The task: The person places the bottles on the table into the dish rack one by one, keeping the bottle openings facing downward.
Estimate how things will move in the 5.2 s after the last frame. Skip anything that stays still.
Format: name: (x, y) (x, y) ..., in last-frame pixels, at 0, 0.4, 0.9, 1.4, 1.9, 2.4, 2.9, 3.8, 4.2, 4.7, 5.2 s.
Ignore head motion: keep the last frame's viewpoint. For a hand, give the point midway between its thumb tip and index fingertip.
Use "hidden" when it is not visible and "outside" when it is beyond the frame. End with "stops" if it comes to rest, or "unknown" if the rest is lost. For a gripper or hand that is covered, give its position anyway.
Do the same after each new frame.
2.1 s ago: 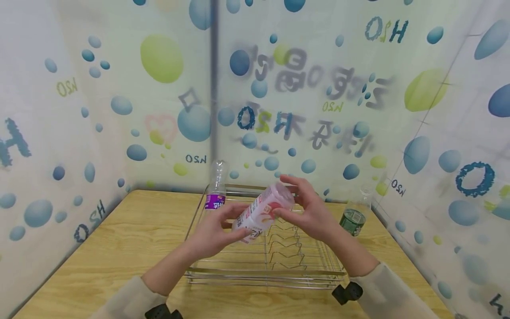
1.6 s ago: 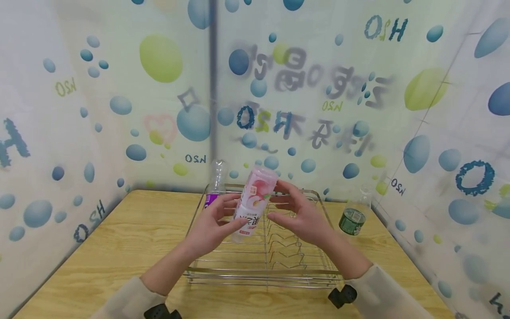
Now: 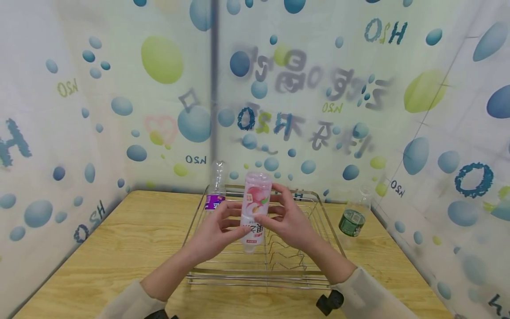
pink-labeled peach tea bottle: (256, 210) (256, 209) (260, 209) (263, 208) (260, 198) (249, 185) (242, 172) (238, 180) (237, 188) (236, 193) (235, 193)
left hand: (243, 218) (228, 218) (198, 220) (185, 230) (189, 241) stops
right hand: (256, 200) (258, 200) (262, 200) (265, 199) (263, 189) (254, 174) (245, 161) (241, 170) (239, 178) stops

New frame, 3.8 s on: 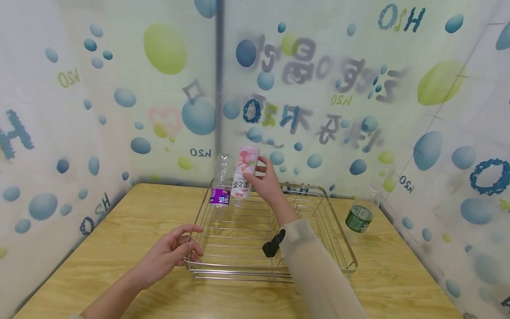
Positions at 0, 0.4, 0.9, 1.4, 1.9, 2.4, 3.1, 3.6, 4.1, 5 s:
pink-labeled peach tea bottle: (244, 175) (242, 183) (241, 188) stops
right hand: (247, 164) (244, 172) (244, 177) (244, 176) (243, 180) (242, 183) (248, 173) (258, 158) (289, 166) (338, 198)

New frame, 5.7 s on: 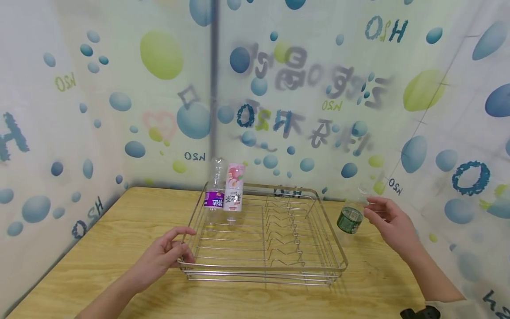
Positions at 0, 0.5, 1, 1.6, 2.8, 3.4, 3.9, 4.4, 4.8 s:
clear bottle with green label: (351, 215) (351, 215) (352, 215) (352, 214) (340, 192) (312, 197) (295, 203) (281, 210) (274, 218)
left hand: (188, 239) (188, 239) (188, 239) (188, 239) (184, 237) (182, 237) (181, 236) (214, 227) (247, 217)
right hand: (361, 206) (363, 214) (357, 210) (352, 208) (341, 184) (309, 189) (288, 198) (275, 210) (267, 219)

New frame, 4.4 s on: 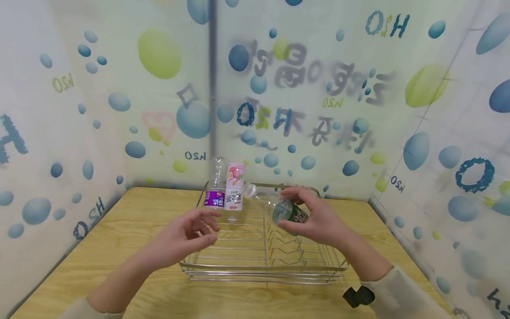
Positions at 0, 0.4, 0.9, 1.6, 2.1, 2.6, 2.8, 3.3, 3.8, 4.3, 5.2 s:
clear bottle with green label: (281, 210) (274, 218) (273, 222) (267, 220) (268, 225) (267, 223) (267, 219) (261, 209) (262, 211) (261, 211) (265, 203)
left hand: (215, 227) (247, 217) (246, 220) (230, 219) (239, 227) (246, 229) (246, 228) (244, 220) (249, 221) (250, 221) (227, 225)
right hand: (275, 210) (268, 219) (266, 225) (291, 217) (290, 219) (288, 203) (286, 194) (286, 187) (273, 195) (262, 197) (266, 191)

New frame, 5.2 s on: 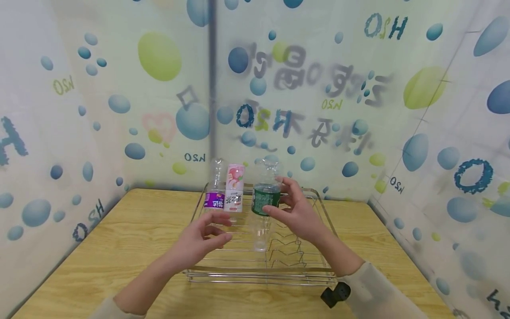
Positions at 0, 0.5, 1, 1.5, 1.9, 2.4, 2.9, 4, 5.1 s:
clear bottle with green label: (265, 204) (268, 202) (269, 190) (262, 175) (257, 168) (255, 170) (258, 177) (254, 188) (254, 188)
left hand: (227, 227) (189, 224) (186, 237) (192, 244) stops
right hand: (265, 192) (269, 189) (270, 176) (264, 160) (258, 155) (257, 157) (259, 164) (254, 179) (254, 180)

